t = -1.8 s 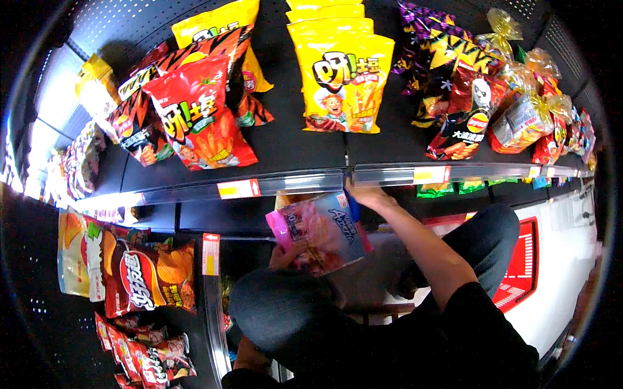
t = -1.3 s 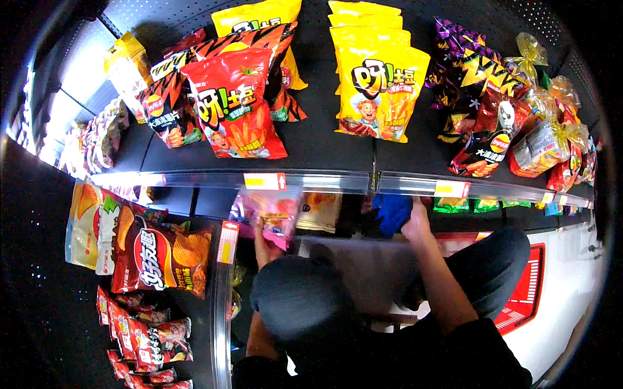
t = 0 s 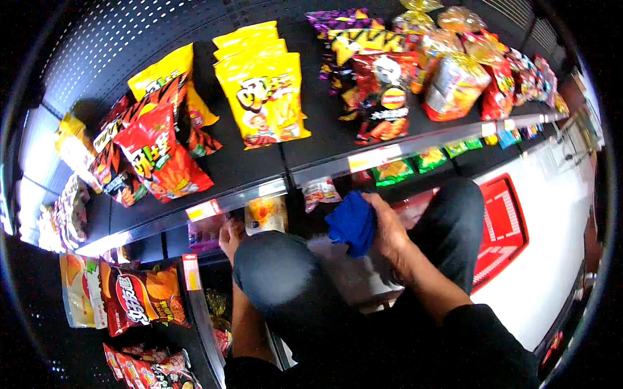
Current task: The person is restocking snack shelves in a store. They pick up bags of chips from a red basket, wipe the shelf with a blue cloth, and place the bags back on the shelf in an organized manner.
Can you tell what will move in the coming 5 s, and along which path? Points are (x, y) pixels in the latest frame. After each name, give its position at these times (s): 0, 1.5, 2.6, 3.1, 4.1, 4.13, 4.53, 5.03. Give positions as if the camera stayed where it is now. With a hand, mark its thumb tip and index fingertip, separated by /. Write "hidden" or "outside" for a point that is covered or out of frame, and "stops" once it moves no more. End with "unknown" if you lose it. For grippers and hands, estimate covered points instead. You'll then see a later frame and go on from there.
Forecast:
blue cloth: (350, 223) (389, 213) (361, 226) (366, 197) (348, 228) (350, 228) (372, 238) (442, 190)
small white and pink snack bag: (319, 194) (325, 207) (347, 218) (360, 226) (348, 213) (347, 212) (331, 219) (325, 197)
left hand: (232, 223)/(233, 222) (309, 198)/(304, 199) (332, 228)/(337, 209) (346, 222)/(345, 211) (351, 233)/(339, 218) (348, 233)/(337, 218) (333, 220)/(323, 214) (320, 194)/(309, 193)
right hand: (370, 193)/(354, 199) (388, 208)/(392, 204) (373, 254)/(366, 243) (378, 206)/(375, 188) (358, 255)/(352, 242) (360, 253)/(354, 241) (380, 240)/(382, 234) (460, 175)/(447, 177)

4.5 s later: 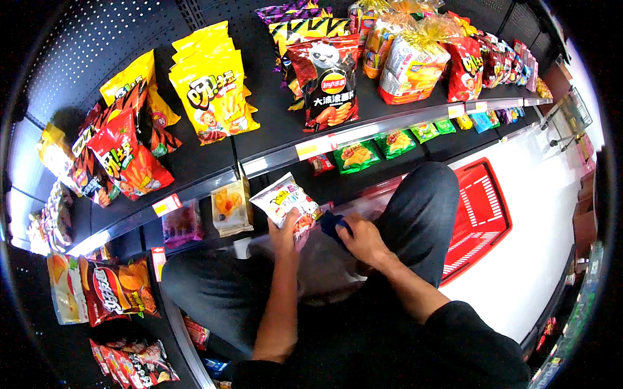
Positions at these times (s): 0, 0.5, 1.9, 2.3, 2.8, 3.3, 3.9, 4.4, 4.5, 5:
blue cloth: (332, 226) (396, 173) (462, 233) (442, 269) (480, 265) (479, 261) hidden hidden hidden (471, 256)
small white and pink snack bag: (287, 206) (290, 187) (294, 179) stops
red shopping basket: (473, 216) (473, 216) (473, 216) (458, 212) (485, 216) stops
small dark stool: hidden hidden hidden hidden hidden hidden (363, 256) (373, 271) (385, 272) (380, 273)
left hand: (294, 208)/(286, 203) (286, 184)/(278, 184) (316, 203)/(312, 195) (320, 241)/(318, 239) (358, 266)/(358, 272) (366, 270)/(368, 276) (394, 275)/(395, 282) (401, 268)/(400, 273) (396, 265)/(394, 269) (350, 207)/(352, 209)
right hand: (339, 227)/(342, 221) (416, 157)/(402, 161) (458, 225)/(463, 215) (417, 242)/(423, 234) (459, 241)/(465, 245) (460, 238)/(464, 238) (465, 251)/(470, 250) (461, 244)/(465, 244) (458, 242)/(464, 241) (472, 243)/(472, 235)

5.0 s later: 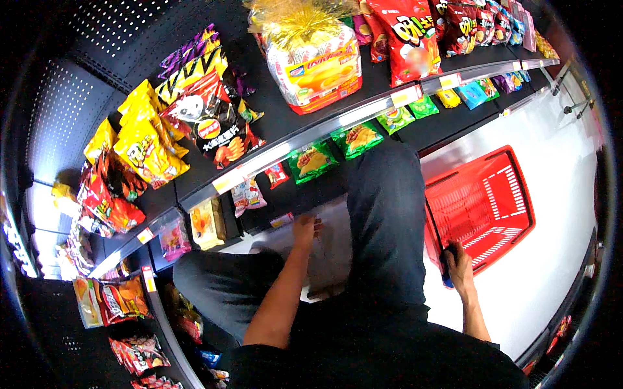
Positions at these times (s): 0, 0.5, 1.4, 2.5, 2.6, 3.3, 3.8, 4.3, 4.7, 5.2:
blue cloth: (448, 266) (437, 132) (332, 190) (310, 204) (307, 207) (316, 218) (323, 197) (323, 197) (330, 201) (326, 192)
small red snack packet: (276, 175) (280, 183) (285, 198) (289, 215) (286, 214) (274, 206) (277, 190) (275, 186) (273, 183) (270, 179)
left hand: (311, 216)/(314, 217) (273, 181)/(268, 176) (297, 198)/(290, 197) (280, 205)/(301, 198) (278, 205)/(299, 198) (273, 201)/(278, 202) (276, 180)/(268, 180) (278, 175)/(266, 170) (290, 183)/(289, 181) (312, 187)/(323, 180)
right hand: (449, 252)/(451, 241) (443, 138)/(441, 110) (328, 181)/(323, 160) (310, 200)/(305, 184) (309, 203)/(305, 188) (314, 210)/(310, 197) (332, 197)/(325, 187) (331, 198)/(327, 190) (325, 197)/(324, 186) (318, 179)/(319, 165)

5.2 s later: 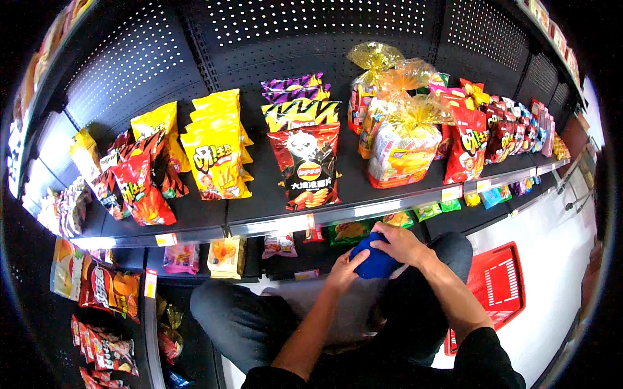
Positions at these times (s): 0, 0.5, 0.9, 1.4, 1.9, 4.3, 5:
blue cloth: (374, 258) (358, 256) (360, 272) (352, 294) (341, 291) hidden (462, 311)
red shopping basket: (490, 290) (490, 290) (490, 290) (490, 290) (490, 290) (460, 280) (463, 281)
left hand: (364, 250)/(370, 247) (345, 246)/(337, 237) (343, 246)/(351, 244) (342, 262)/(352, 263) (321, 257)/(340, 255) unknown
right hand: (374, 245)/(376, 233) (371, 244)/(377, 239) (360, 252)/(359, 251) (350, 271)/(342, 275) (337, 275)/(332, 273) (406, 296)/(407, 296) (471, 299)/(469, 299)

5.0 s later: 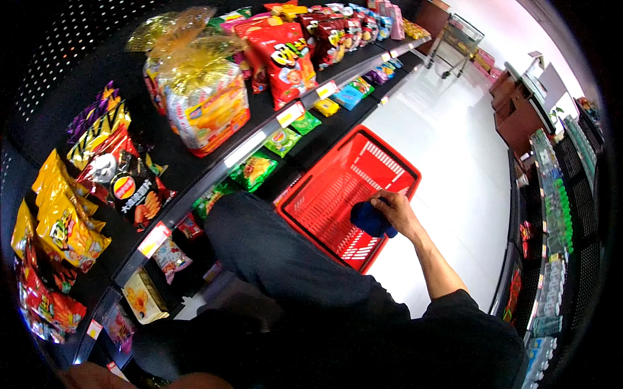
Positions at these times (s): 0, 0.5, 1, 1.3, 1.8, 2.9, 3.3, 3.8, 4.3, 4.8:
blue cloth: (372, 219) (374, 230) (371, 253) stops
red and black panda Lay's bag: (122, 182) (122, 182) (122, 182) (122, 182) (122, 182) (337, 164) (321, 209) (304, 206) stops
yellow and black Lay's bag: (99, 139) (99, 139) (99, 139) (99, 139) (99, 139) (99, 139) (99, 139) (99, 139) (99, 139) (104, 180)
right hand: (374, 202)/(373, 202) (399, 217)/(394, 218) (385, 250)/(385, 246) (391, 224)/(389, 212) (153, 162)/(149, 125) (357, 154)/(357, 150) (332, 202)/(328, 196) (328, 178)/(324, 166) (125, 142)/(116, 108) (102, 143)/(104, 141)

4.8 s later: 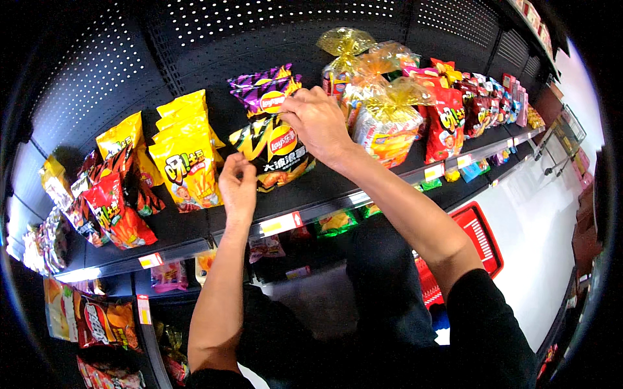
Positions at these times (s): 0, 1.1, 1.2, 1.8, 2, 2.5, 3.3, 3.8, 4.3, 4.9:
yellow and black Lay's bag: (275, 149) (430, 264) (427, 265) stops
purple Lay's bag: (267, 97) (267, 97) (267, 97) (267, 97) (267, 97) (277, 115) (368, 150) (467, 257) (426, 286) (439, 283)
left hand: (250, 165)/(247, 157) (225, 165)/(241, 168) (225, 165)/(241, 169) (254, 159)/(252, 151) (262, 150)/(246, 139) (271, 139)/(245, 124) (240, 147)/(240, 131) (242, 156)/(248, 146) (240, 157)/(248, 149) (246, 151)/(246, 145)
right hand: (287, 116)/(288, 115) (447, 261)/(446, 258) (444, 262)/(443, 259) (433, 229)/(425, 217) (374, 183)/(367, 162) (299, 89)/(315, 77) (400, 100)/(393, 99) (495, 236)/(493, 238) (446, 275)/(444, 272) (427, 216)/(421, 208)

